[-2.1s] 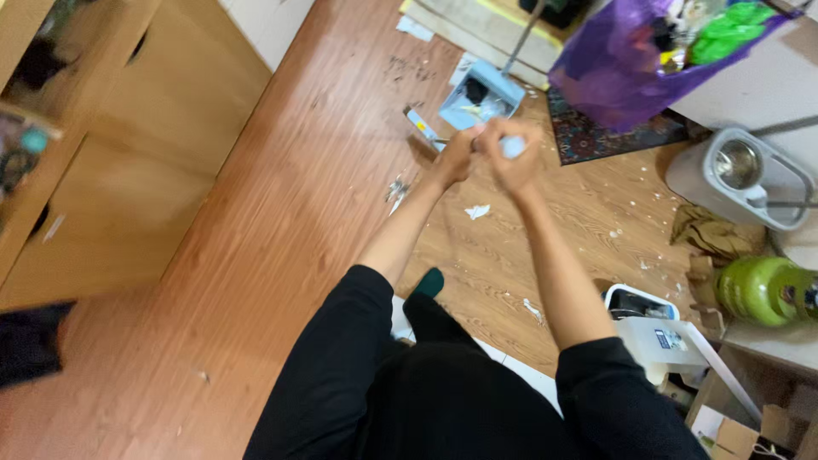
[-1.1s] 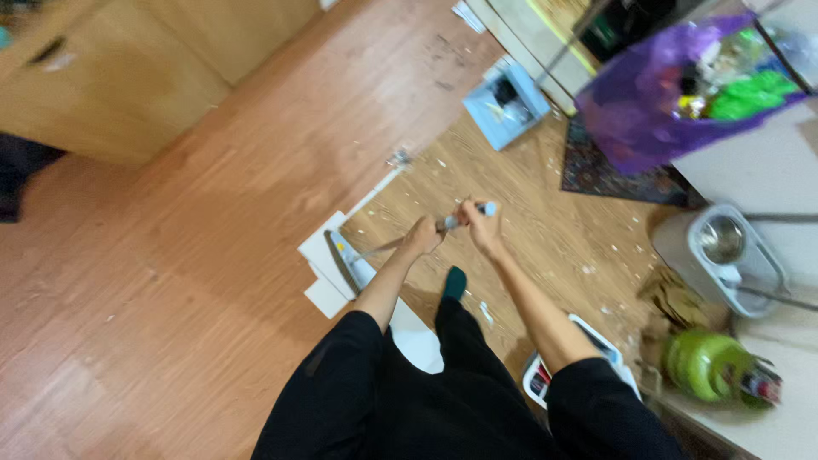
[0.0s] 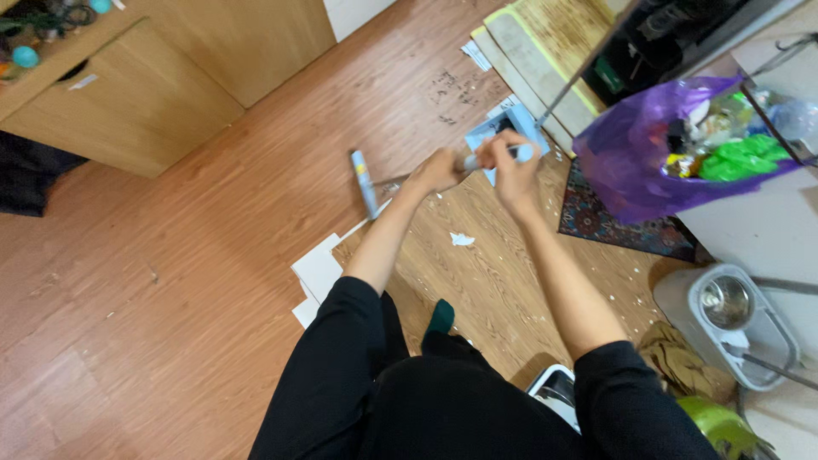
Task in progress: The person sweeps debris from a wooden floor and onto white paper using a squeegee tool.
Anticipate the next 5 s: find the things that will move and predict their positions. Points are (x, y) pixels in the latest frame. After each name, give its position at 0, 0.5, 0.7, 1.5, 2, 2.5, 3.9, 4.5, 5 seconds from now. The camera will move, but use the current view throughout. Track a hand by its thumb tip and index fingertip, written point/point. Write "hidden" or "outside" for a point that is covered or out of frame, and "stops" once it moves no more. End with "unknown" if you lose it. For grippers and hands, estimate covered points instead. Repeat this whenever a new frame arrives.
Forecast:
light blue squeegee broom with metal handle: (404, 178) (408, 207) (457, 183) (424, 126) (415, 63) outside outside outside outside
left hand: (464, 174)/(459, 173) (449, 215)/(452, 214) (495, 197)/(500, 197) (490, 136)/(492, 137) (472, 79)/(467, 78) outside outside outside outside
right hand: (492, 139)/(490, 161) (481, 191)/(473, 201) (514, 177)/(512, 192) (509, 93)/(506, 117) (476, 16)/(476, 40) outside outside outside outside

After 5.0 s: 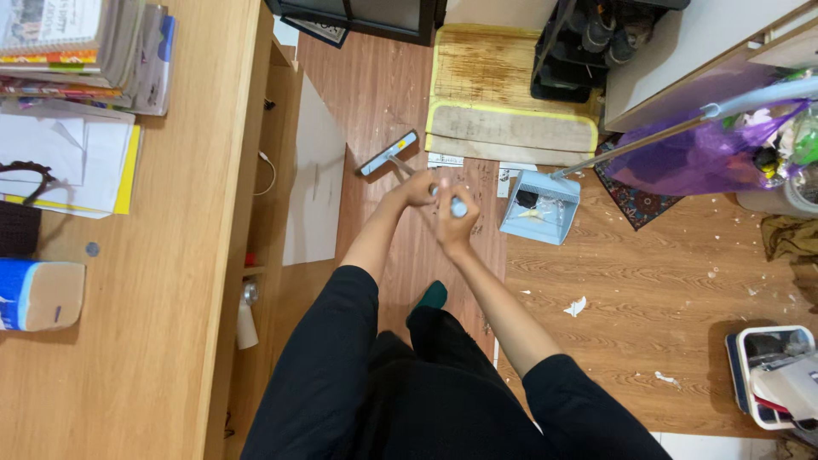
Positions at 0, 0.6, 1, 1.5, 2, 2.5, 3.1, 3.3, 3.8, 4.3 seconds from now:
light blue squeegee broom with metal handle: (410, 174) (448, 284) (447, 358) (456, 388) (588, 348) (603, 393) (591, 363) (555, 428) outside outside
left hand: (440, 200)/(440, 196) (488, 287)/(478, 281) (480, 338)/(470, 337) (495, 351)/(495, 354) (603, 340)/(601, 331) (631, 347)/(630, 342) (603, 346)/(598, 327) (559, 362)/(558, 351) outside outside
right hand: (446, 183)/(443, 202) (498, 283)/(495, 304) (473, 355)/(481, 373) (521, 385)/(528, 402) (602, 412)/(606, 408) (674, 428)/(690, 434) (597, 442)/(595, 432) outside outside outside

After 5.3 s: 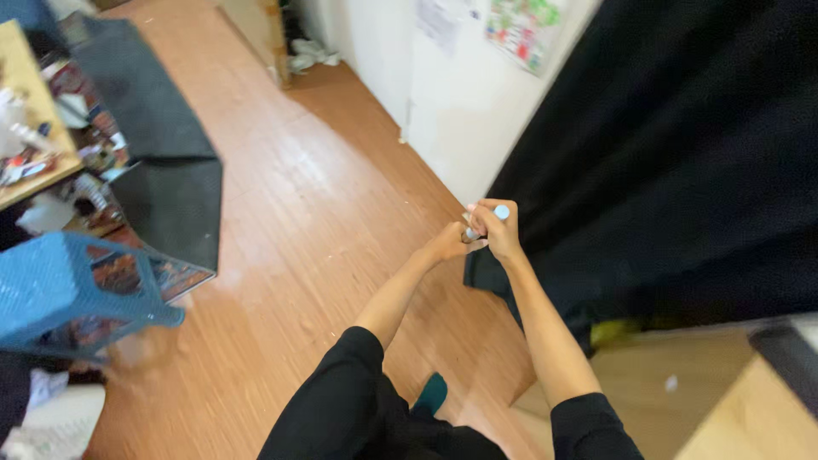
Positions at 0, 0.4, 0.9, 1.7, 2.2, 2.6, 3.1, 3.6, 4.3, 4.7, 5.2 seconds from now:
light blue squeegee broom with metal handle: (468, 236) (407, 175) (302, 135) (121, 72) (87, 52) (50, 4) outside outside outside (32, 4) outside
left hand: (483, 245)/(461, 247) (421, 187)/(418, 192) (321, 138)/(321, 144) (146, 69)/(148, 77) (107, 33)/(109, 43) outside/(77, 3) outside outside (72, 18)/(72, 18) (99, 20)/(102, 13) outside
right hand: (473, 205)/(483, 228) (397, 143)/(411, 160) (265, 85)/(285, 97) (58, 19)/(71, 24) outside outside outside outside outside outside outside

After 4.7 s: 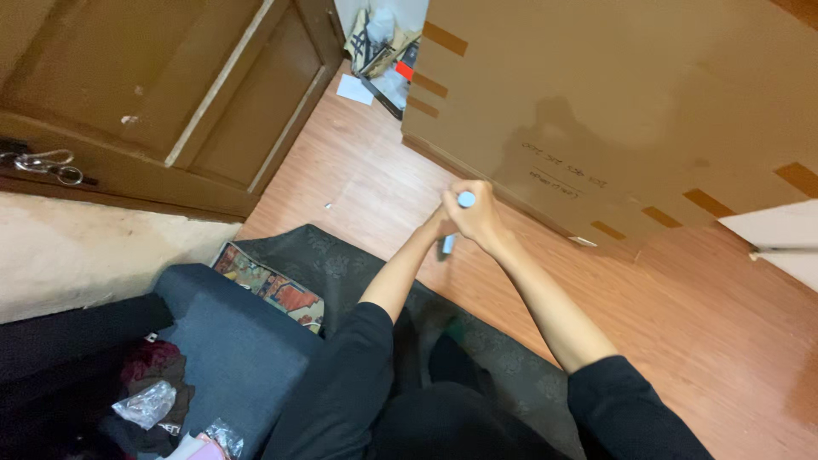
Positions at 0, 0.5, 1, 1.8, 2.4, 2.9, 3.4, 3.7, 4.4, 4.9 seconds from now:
light blue squeegee broom with metal handle: (451, 231) (447, 196) (386, 189) (371, 167) (335, 166) (449, 199) (448, 175) (350, 159) (298, 181) (396, 183)
left hand: (478, 215)/(479, 204) (465, 199)/(461, 195) (428, 203)/(431, 202) (403, 152)/(406, 146) (374, 184)/(371, 184) (474, 182)/(477, 179) (462, 158)/(459, 149) (386, 163)/(390, 164) (345, 191)/(348, 189) (427, 167)/(429, 155)
right hand: (446, 191)/(456, 207) (462, 169)/(471, 190) (430, 184)/(424, 201) (350, 113)/(372, 130) (360, 168)/(364, 177) (444, 163)/(457, 173) (406, 118)/(430, 129) (356, 119)/(371, 142) (319, 160)/(318, 175) (378, 117)/(393, 136)

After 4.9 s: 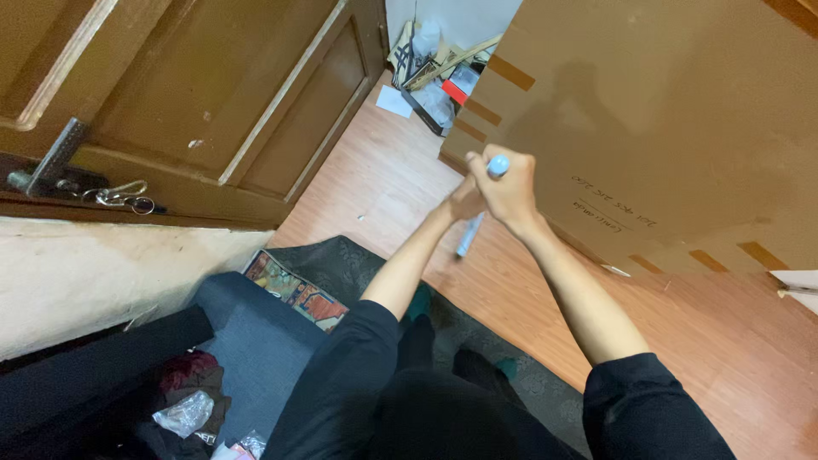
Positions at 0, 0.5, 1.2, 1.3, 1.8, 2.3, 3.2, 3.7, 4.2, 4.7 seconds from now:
light blue squeegee broom with metal handle: (477, 217) (404, 146) (484, 156) (509, 161) (454, 135) (469, 169) (505, 168) (506, 180) (625, 225) (514, 185)
left hand: (503, 191)/(505, 177) (429, 169)/(436, 171) (507, 166)/(515, 162) (508, 166)/(516, 163) (487, 170)/(490, 171) (498, 207)/(496, 203) (538, 204)/(536, 204) (528, 215)/(529, 217) (591, 241)/(587, 242) (529, 229)/(521, 227)
right hand: (473, 156)/(488, 176) (446, 154)/(443, 174) (479, 110)/(479, 124) (476, 114)/(476, 127) (510, 108)/(506, 131) (510, 166)/(505, 181) (585, 167)/(578, 188) (564, 187)/(556, 203) (606, 187)/(607, 206) (581, 221)/(574, 235)

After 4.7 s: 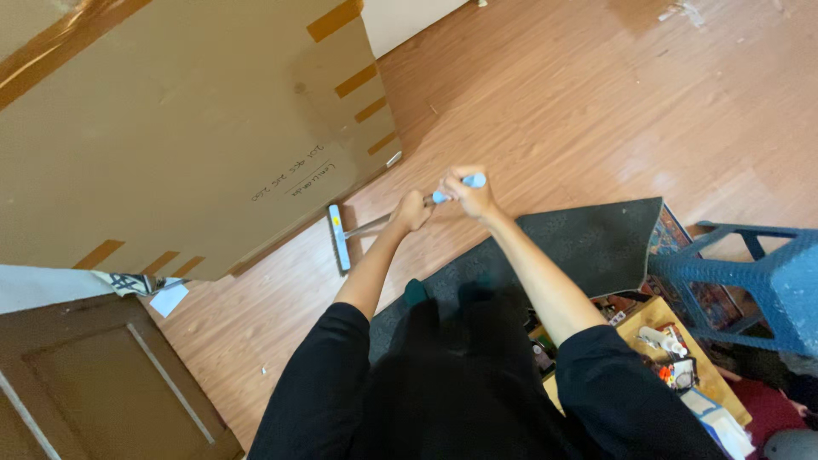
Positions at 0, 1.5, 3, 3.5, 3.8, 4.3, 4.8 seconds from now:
light blue squeegee broom with metal handle: (385, 220) (380, 249) (411, 158) (488, 87) (482, 69) (405, 101) (457, 64)
left hand: (430, 205)/(426, 210) (403, 214)/(404, 208) (444, 152)/(448, 147) (497, 111)/(503, 112) (514, 83)/(513, 75) (444, 110)/(439, 112) (484, 104)/(488, 98)
right hand: (444, 181)/(457, 194) (391, 190)/(407, 200) (436, 136)/(445, 144) (469, 100)/(484, 104) (515, 37)/(525, 52) (447, 76)/(454, 89) (450, 64)/(465, 70)

